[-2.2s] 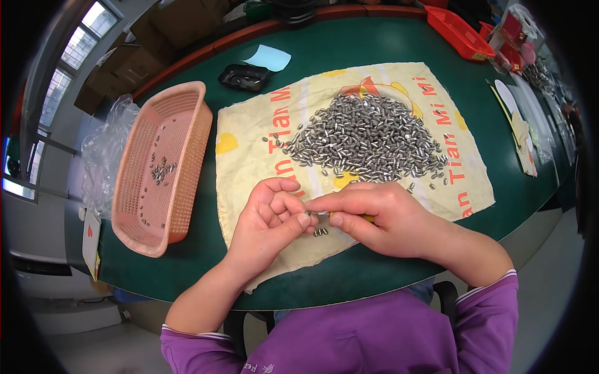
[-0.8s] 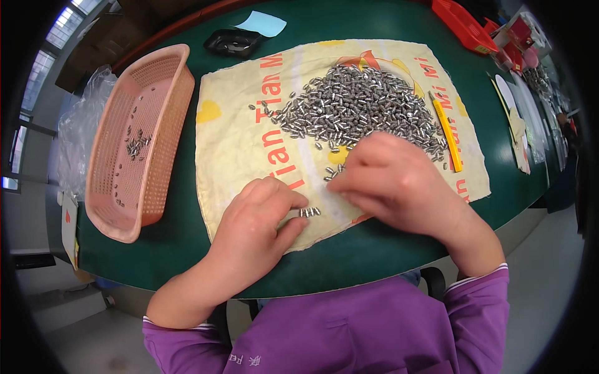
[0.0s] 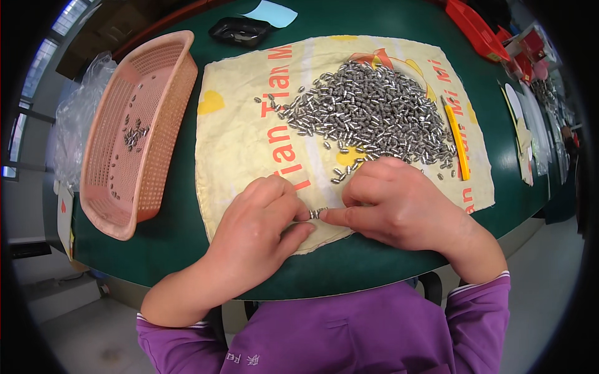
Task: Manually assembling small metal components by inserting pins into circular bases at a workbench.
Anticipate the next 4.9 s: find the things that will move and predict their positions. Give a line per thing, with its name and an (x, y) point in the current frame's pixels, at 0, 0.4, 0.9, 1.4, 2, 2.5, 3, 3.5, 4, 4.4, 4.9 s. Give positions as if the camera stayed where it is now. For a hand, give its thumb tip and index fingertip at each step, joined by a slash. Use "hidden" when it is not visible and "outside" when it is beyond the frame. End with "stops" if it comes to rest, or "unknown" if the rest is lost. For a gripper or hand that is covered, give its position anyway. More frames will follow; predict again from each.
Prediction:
bunch of silver metal pellets: (318, 213) (322, 211) (326, 210) (322, 211) (325, 216) (325, 213) (307, 196) (131, 141) hidden hidden hidden
left hand: (304, 228)/(298, 219) (306, 229)/(302, 218) (305, 229)/(304, 214) (312, 221)/(308, 206) (306, 226)/(308, 211) (317, 230)/(338, 201) (305, 199)/(305, 193) (126, 148)/(130, 136) (315, 189)/(324, 150) (311, 196)/(323, 158) (308, 200)/(309, 190)
right hand: (349, 226)/(333, 216) (346, 227)/(333, 218) (358, 213)/(348, 205) (335, 216)/(335, 204) (336, 226)/(335, 210) (352, 176)/(345, 160) (345, 165)/(338, 154) (355, 158)/(344, 150) (356, 166)/(354, 157) (351, 179)/(345, 167) (355, 201)/(350, 192)

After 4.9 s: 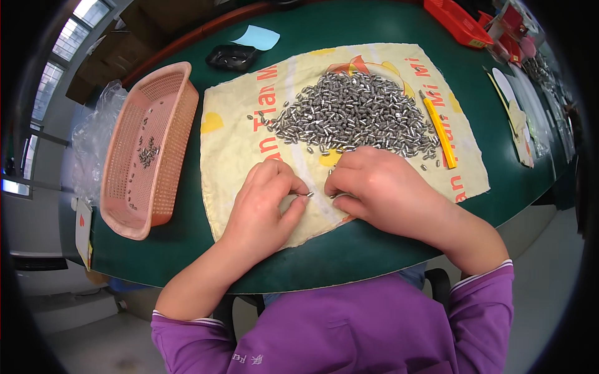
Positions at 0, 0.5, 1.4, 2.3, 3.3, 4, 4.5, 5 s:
yellow utility knife: (440, 130) (440, 130) (440, 130) hidden (320, 168) (353, 175) (347, 183) (350, 176)
small silver metal pellet: (309, 194) (305, 206) (309, 204) (283, 177) (295, 175) (299, 186) (299, 184) (297, 181)
bunch of silver metal pellets: (334, 196) (318, 201) (315, 203) (311, 203) stops
left hand: (301, 201)/(299, 191) (299, 212)/(296, 201) (303, 214)/(303, 198) (284, 185)/(280, 171) (294, 182)/(285, 156) (300, 192)/(284, 155) stops
right hand: (342, 198)/(336, 190) (333, 201)/(331, 192) (331, 209)/(328, 197) (401, 91)/(400, 80) (331, 172)/(311, 154) (328, 189)/(305, 175) (327, 191)/(300, 177) (329, 183)/(304, 167)

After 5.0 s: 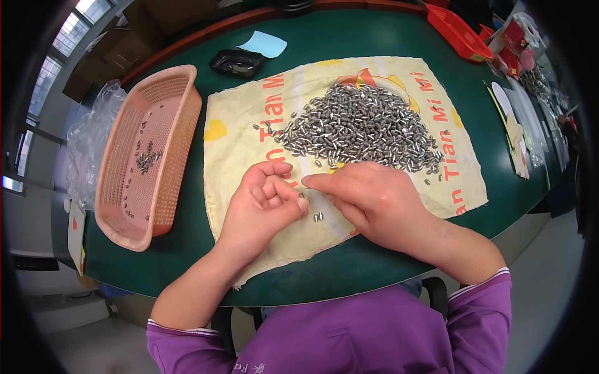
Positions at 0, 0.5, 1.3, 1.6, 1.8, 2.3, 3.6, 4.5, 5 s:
yellow utility knife: (359, 191) (362, 183) (363, 191) (360, 192) (358, 193) (400, 156) (444, 143) stops
small silver metal pellet: (302, 194) (302, 196) (298, 190) (302, 193) (301, 191) (300, 200) (313, 219) stops
left hand: (304, 203)/(287, 169) (303, 201)/(288, 166) (300, 196)/(287, 164) (301, 197)/(287, 165) (302, 197)/(287, 165) (303, 205)/(291, 171) (306, 228)/(300, 220) (304, 230)/(306, 218) (309, 225)/(305, 214)
right hand: (336, 197)/(313, 181) (337, 197)/(313, 176) (333, 198)/(309, 181) (342, 184)/(319, 163) (334, 199)/(309, 180) (367, 154)/(349, 131) (348, 228)/(333, 221) (356, 227)/(343, 216) (331, 221)/(328, 212)

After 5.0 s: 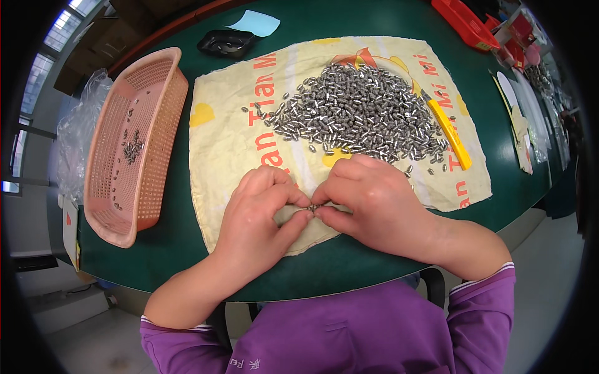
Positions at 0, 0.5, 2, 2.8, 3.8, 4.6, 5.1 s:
bunch of silver metal pellets: (314, 208) (316, 214) (317, 213) (261, 174) (263, 170) hidden hidden
small silver metal pellet: hidden hidden (328, 187) (328, 187) (328, 187) (328, 187) (318, 196)
left hand: (303, 216)/(299, 205) (304, 222)/(301, 206) (309, 228)/(318, 195) (238, 163)/(264, 164) (249, 163)/(263, 153) (165, 164)/(156, 142) (310, 194)/(317, 154)
right hand: (327, 212)/(324, 203) (328, 222)/(331, 207) (349, 179)/(334, 158) (340, 179)/(325, 160) (338, 182)/(322, 160) (346, 162)/(343, 156) (342, 179)/(335, 172)

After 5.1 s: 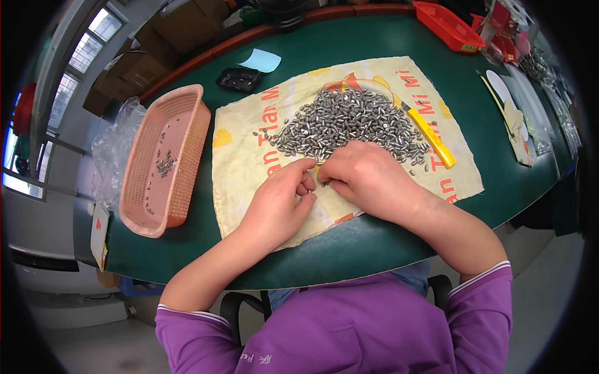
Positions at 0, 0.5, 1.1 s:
small silver metal pellet: (312, 197) (305, 205) (308, 209)
small silver metal pellet: (326, 183) (323, 198) (322, 207)
left hand: (309, 199)/(313, 166) (299, 209)/(306, 169) (308, 219)/(308, 180)
right hand: (335, 184)/(327, 179) (329, 204)/(325, 194) (332, 213)/(334, 200)

